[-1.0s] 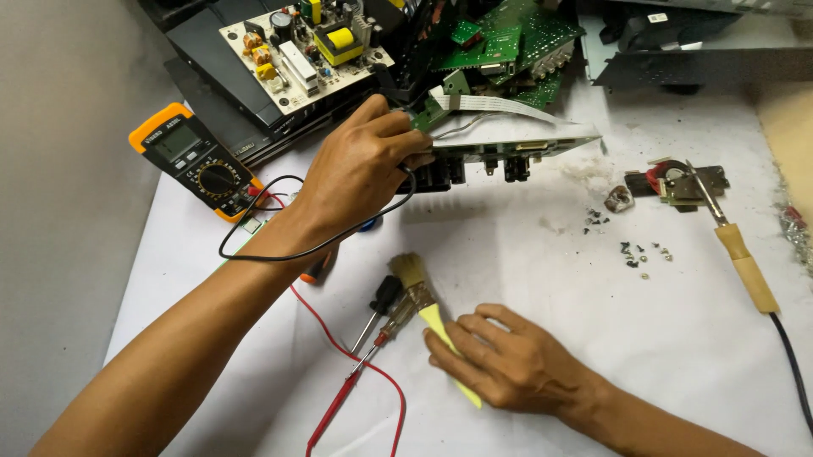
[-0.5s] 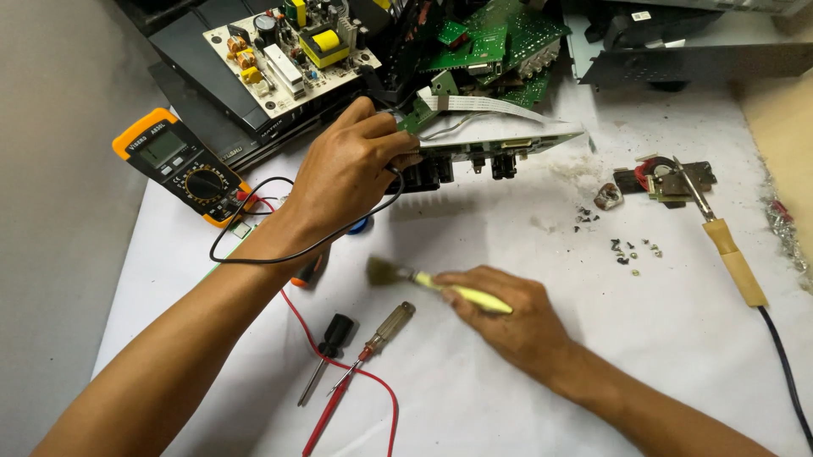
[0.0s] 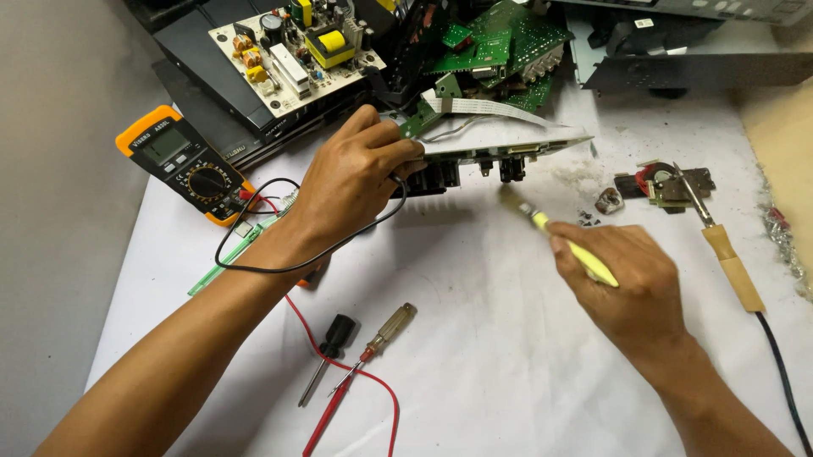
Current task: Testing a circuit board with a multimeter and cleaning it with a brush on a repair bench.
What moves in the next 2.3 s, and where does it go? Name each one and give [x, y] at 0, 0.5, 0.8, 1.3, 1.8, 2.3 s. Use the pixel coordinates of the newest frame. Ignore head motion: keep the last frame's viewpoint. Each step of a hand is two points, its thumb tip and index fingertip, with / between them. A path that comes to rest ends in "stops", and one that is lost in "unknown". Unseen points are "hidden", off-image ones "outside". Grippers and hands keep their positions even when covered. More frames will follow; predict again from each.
yellow-handled paintbrush: [556, 234] [668, 202] [600, 238] [579, 222] [538, 220] [356, 212]
green circuit board with black connectors: [488, 154] [492, 202] [489, 227] [482, 235] [470, 230] [470, 230]
black multimeter test lead: [260, 270] [294, 303] [278, 313] [277, 330] [218, 339] [278, 394]
left hand: [417, 154]/[415, 161] [448, 203]/[442, 206] [426, 233]/[439, 230] [431, 262]/[436, 260] [389, 220]/[387, 214] [431, 308]/[430, 315]
right hand: [552, 250]/[548, 233] [665, 201]/[665, 191] [601, 243]/[599, 230] [582, 240]/[578, 216] [547, 254]/[540, 222] [358, 222]/[351, 210]

